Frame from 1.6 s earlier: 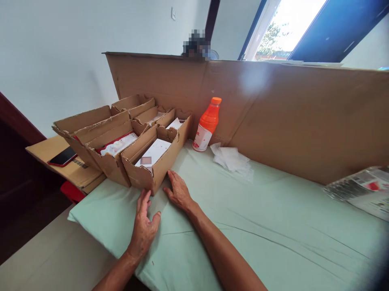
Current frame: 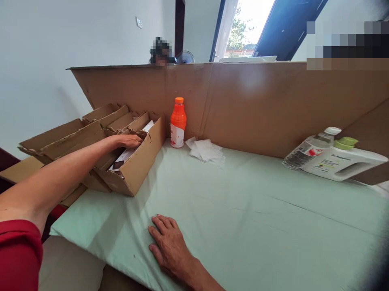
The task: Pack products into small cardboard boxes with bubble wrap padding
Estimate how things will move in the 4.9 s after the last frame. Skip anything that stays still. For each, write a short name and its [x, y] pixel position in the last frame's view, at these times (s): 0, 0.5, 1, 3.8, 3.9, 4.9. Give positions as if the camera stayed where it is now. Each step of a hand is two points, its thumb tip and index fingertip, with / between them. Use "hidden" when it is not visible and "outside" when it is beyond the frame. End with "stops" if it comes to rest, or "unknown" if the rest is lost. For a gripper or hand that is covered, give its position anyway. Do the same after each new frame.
curled bubble wrap strip: hidden hidden hidden [157, 116] [184, 122] [188, 141]
right hand: [149, 249]/[147, 231] [149, 248]/[147, 230] [150, 248]/[148, 232] [197, 170]/[193, 170] stops

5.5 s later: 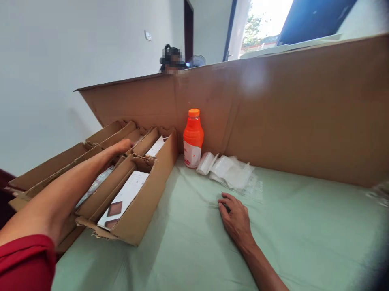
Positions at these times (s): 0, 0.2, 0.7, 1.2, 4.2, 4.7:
crumpled bubble wrap sheet: hidden [140, 119] [238, 169] [223, 172] stops
left hand: [136, 145]/[134, 146] [134, 128]/[135, 125] [230, 176]/[231, 166] [98, 168]/[100, 170] [127, 134]/[119, 137] unknown

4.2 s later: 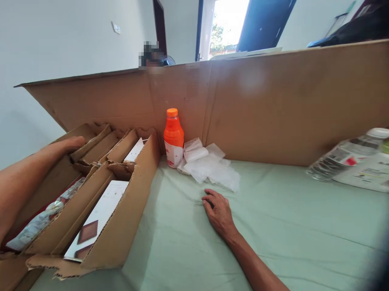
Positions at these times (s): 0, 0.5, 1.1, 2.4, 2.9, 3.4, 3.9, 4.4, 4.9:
folded bubble wrap piece: hidden hidden [91, 117] [221, 168] stops
long bubble wrap strip: hidden hidden hidden hidden hidden [126, 140] [220, 159] [214, 155] [214, 155]

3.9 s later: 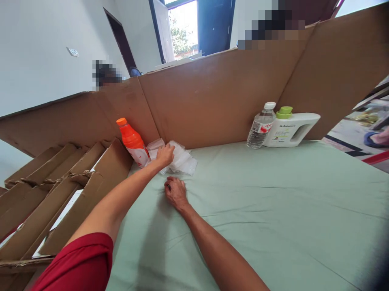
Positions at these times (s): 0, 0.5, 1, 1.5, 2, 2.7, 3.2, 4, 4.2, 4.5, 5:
open cardboard box holding a white carton: [67, 212] [67, 212] [65, 223] [154, 228] [149, 232] [170, 193] [173, 194] [161, 195] [160, 195] [160, 196] [152, 187]
long bubble wrap strip: [176, 150] [171, 148] [171, 148] [171, 148] [171, 148] [171, 148] [170, 143] [227, 205] [230, 226] [235, 264] [235, 264]
left hand: [175, 153]/[173, 147] [140, 161]/[145, 148] [61, 228]/[82, 203] outside/[73, 264] [125, 269]/[123, 238] [148, 221]/[141, 203] [150, 222]/[143, 204] [144, 223]/[140, 206] unknown
right hand: [167, 187]/[163, 186] [168, 185]/[163, 185] [164, 189]/[160, 186] [201, 235]/[197, 220] [190, 271]/[187, 239] [199, 184]/[200, 178] [172, 137]/[177, 139] [242, 211]/[242, 211] [249, 255]/[253, 250] [262, 250]/[257, 241] [180, 199]/[185, 194]

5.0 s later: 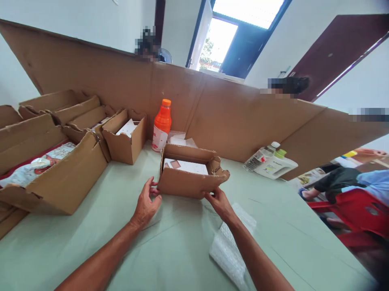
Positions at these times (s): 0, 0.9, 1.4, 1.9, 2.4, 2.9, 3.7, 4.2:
long bubble wrap strip: [231, 247] [227, 241] [221, 245] [182, 238] [176, 251] [178, 244] [176, 233] [182, 240]
left hand: [159, 195]/[154, 178] [183, 230]/[192, 218] [204, 270]/[213, 269] [165, 277]/[182, 270] outside outside/[171, 279] outside/[174, 286] [167, 277]/[174, 264]
right hand: [202, 190]/[202, 188] [240, 223]/[243, 215] [222, 215]/[219, 212] [184, 208]/[181, 205] [181, 209]/[180, 198] [193, 290]/[185, 263] outside/[179, 281] outside/[181, 287]

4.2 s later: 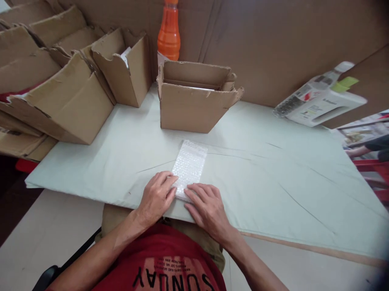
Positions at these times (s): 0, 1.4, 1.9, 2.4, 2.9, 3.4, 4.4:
open cardboard box holding a white carton: [194, 98] [194, 98] [194, 98] [194, 98] [199, 112] [194, 149] [191, 146]
long bubble wrap strip: [189, 168] [180, 188] [194, 190] [213, 184] [259, 183] [260, 132] [233, 159]
left hand: [173, 187]/[179, 181] [173, 190]/[168, 169] [187, 204]/[181, 171] [186, 142]/[197, 115] [180, 118]/[200, 102] [174, 175]/[195, 166] [143, 179]/[127, 155]
right hand: [191, 201]/[184, 194] [191, 191]/[188, 182] [197, 191]/[194, 185] [224, 183]/[220, 174] [272, 184]/[272, 173] [274, 136]/[285, 117] [282, 160]/[273, 153]

